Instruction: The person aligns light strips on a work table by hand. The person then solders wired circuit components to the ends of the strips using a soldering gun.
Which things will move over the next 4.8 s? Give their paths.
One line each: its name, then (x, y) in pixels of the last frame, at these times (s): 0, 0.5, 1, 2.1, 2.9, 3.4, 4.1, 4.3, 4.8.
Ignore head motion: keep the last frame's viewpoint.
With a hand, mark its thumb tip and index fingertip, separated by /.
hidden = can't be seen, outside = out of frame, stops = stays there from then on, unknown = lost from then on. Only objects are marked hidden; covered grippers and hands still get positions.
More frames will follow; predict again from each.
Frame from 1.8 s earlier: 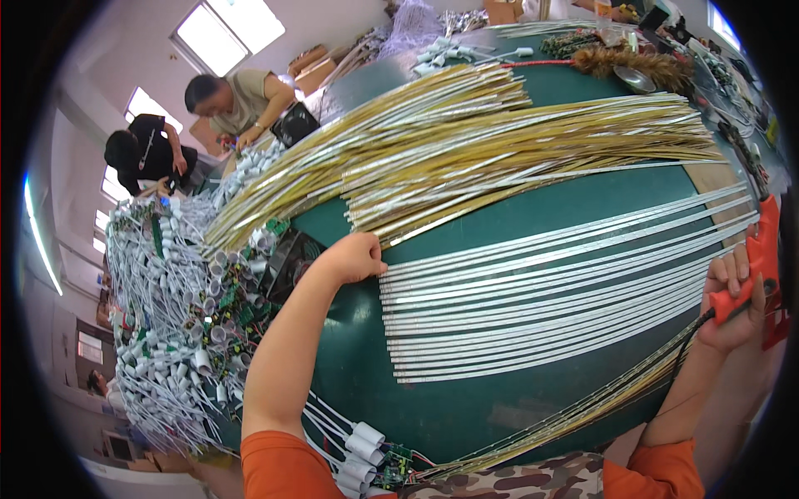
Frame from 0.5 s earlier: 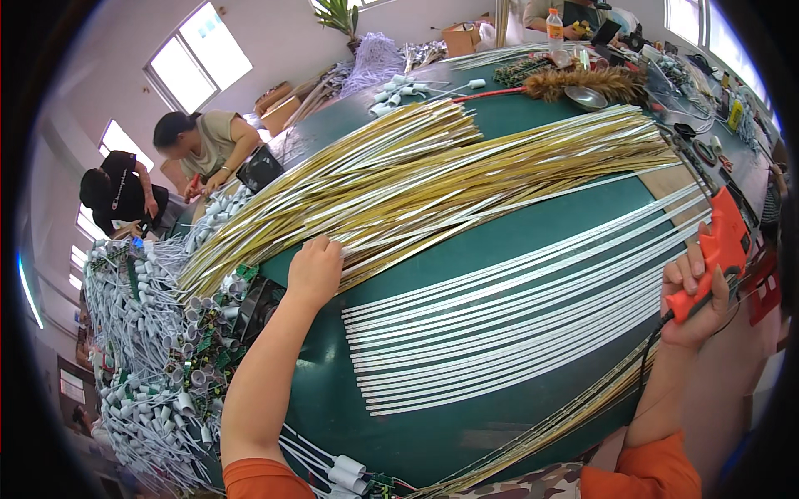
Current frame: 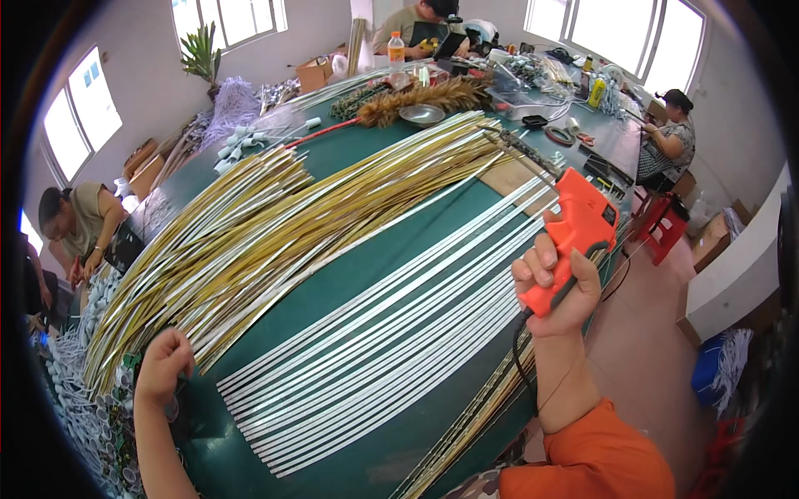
orange soldering gun: (582, 222) (590, 219) (576, 222) hidden hidden hidden (501, 251) (497, 269) (316, 438)
long white light strip: (362, 240) (385, 265) (384, 284) (373, 269) stops
wired circuit board with white cap: hidden hidden hidden outside outside outside outside outside (291, 494)
left hand: (188, 347)/(183, 353) (208, 356)/(209, 362) (224, 377)/(221, 376) outside outside outside outside unknown

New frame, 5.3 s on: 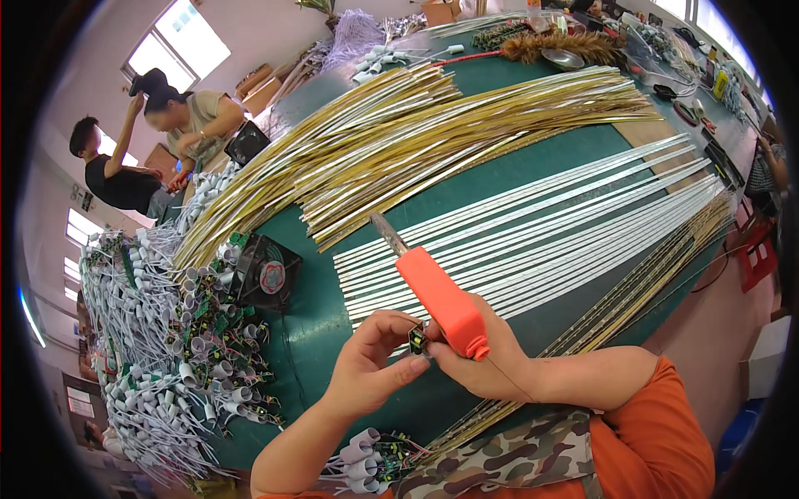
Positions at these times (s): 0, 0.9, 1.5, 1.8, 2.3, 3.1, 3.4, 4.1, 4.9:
orange soldering gun: (439, 297) (469, 256) (464, 281) (510, 263) (464, 354) (458, 360) (457, 363) (448, 374) (466, 358)
wired circuit board with white cap: (417, 343) (408, 376) (378, 381) (269, 398) (351, 365) stops
left hand: (420, 356)/(415, 334) (427, 347)/(430, 346) (388, 347)/(394, 351) (287, 399)/(284, 392) (367, 364)/(363, 369) stops
right hand: (434, 351)/(438, 312) (449, 327)/(449, 286) (448, 340)/(447, 316) (487, 340)/(475, 281) (478, 390)/(452, 359) (472, 395)/(448, 360) (471, 396)/(446, 361) (467, 396)/(435, 363) (477, 392)/(454, 351)

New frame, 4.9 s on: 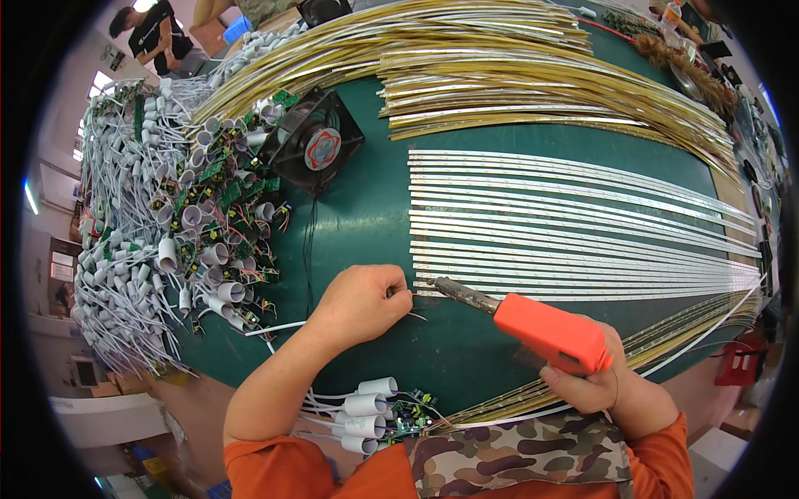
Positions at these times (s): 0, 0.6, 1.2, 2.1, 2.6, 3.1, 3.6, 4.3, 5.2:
orange soldering gun: (549, 332) (550, 329) (550, 326) (528, 331) (524, 331) (540, 327) (537, 327) (543, 327) (529, 334)
wired circuit board with white cap: (393, 293) (383, 302) (408, 301) (412, 297) (413, 296) (413, 297) (413, 299) (411, 298) (323, 313)
left hand: (404, 295)/(394, 296) (399, 306)/(397, 292) (400, 309)/(401, 300) (398, 304)/(408, 295) stops
right hand: (544, 374)/(542, 320) (548, 372)/(542, 321) (547, 371)/(544, 323) (530, 372)/(525, 319) (529, 371)/(523, 322) (536, 370)/(531, 319) (536, 372)/(531, 319) (537, 372)/(537, 317) (532, 369)/(528, 321)

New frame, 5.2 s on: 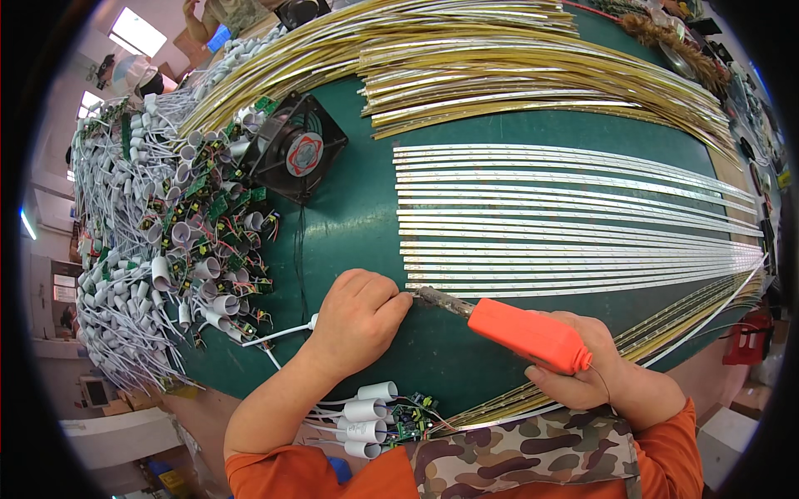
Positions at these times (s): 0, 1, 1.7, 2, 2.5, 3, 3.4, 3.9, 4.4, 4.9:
orange soldering gun: (527, 333) (539, 330) (559, 317) (566, 312) (579, 303) (574, 287) (594, 267) (628, 264) (619, 256) (535, 271)
wired circuit board with white cap: (316, 322) (315, 323) (311, 324) (351, 351) (357, 363) stops
wired circuit board with white cap: (185, 316) (185, 316) (185, 316) (185, 316) (185, 316) (183, 326) (200, 338) (315, 361) (341, 320) (483, 350)
left hand: (396, 308)/(406, 300) (397, 307)/(407, 300) (400, 311)/(404, 295) (349, 367)/(348, 333) (292, 381)/(280, 376) (202, 344)/(192, 339) (202, 358)/(203, 344) (306, 356)/(297, 334) (338, 339)/(332, 334) (454, 354)/(452, 346)
right hand: (532, 368)/(526, 320) (542, 371)/(534, 320) (562, 365)/(545, 323) (569, 360)/(551, 314) (573, 357)/(562, 305) (574, 337)/(571, 279) (583, 317)/(581, 265) (630, 315)/(607, 262) (636, 295)/(582, 290) (501, 378)/(486, 312)

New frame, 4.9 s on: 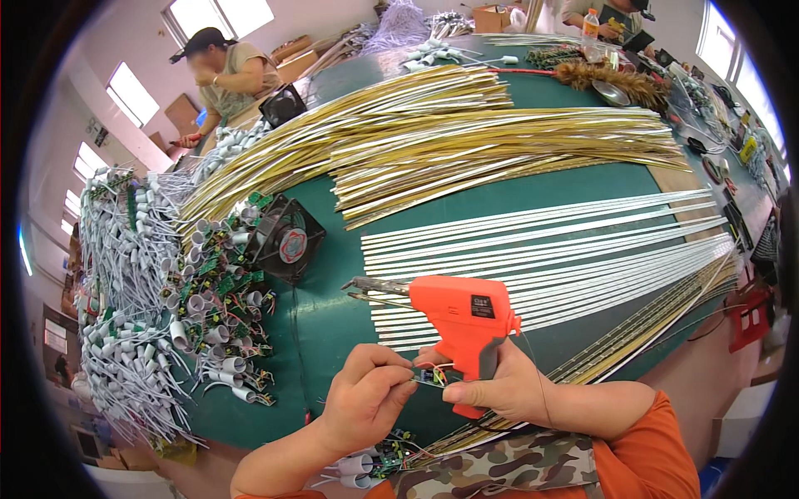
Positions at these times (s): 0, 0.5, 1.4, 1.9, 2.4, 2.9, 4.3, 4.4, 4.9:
orange soldering gun: (462, 314) (495, 300) (546, 273) (521, 306) (543, 285) (500, 342) (476, 362) (475, 363) (481, 358)
wired circuit board with white cap: (427, 374) (436, 391) (372, 350) (356, 357) (256, 348) (373, 347) stops
left hand: (413, 384)/(408, 376) (431, 394)/(428, 379) (391, 350)/(394, 340) (354, 352)/(351, 347) (254, 354)/(250, 352) (364, 357)/(370, 349) stops
right hand: (445, 394)/(432, 350) (456, 373)/(454, 345) (498, 340)/(505, 310) (503, 369)/(495, 326) (521, 351)/(514, 297) (500, 386)/(483, 353) (485, 393)/(465, 353) (484, 394)/(465, 354) (488, 391)/(471, 351)

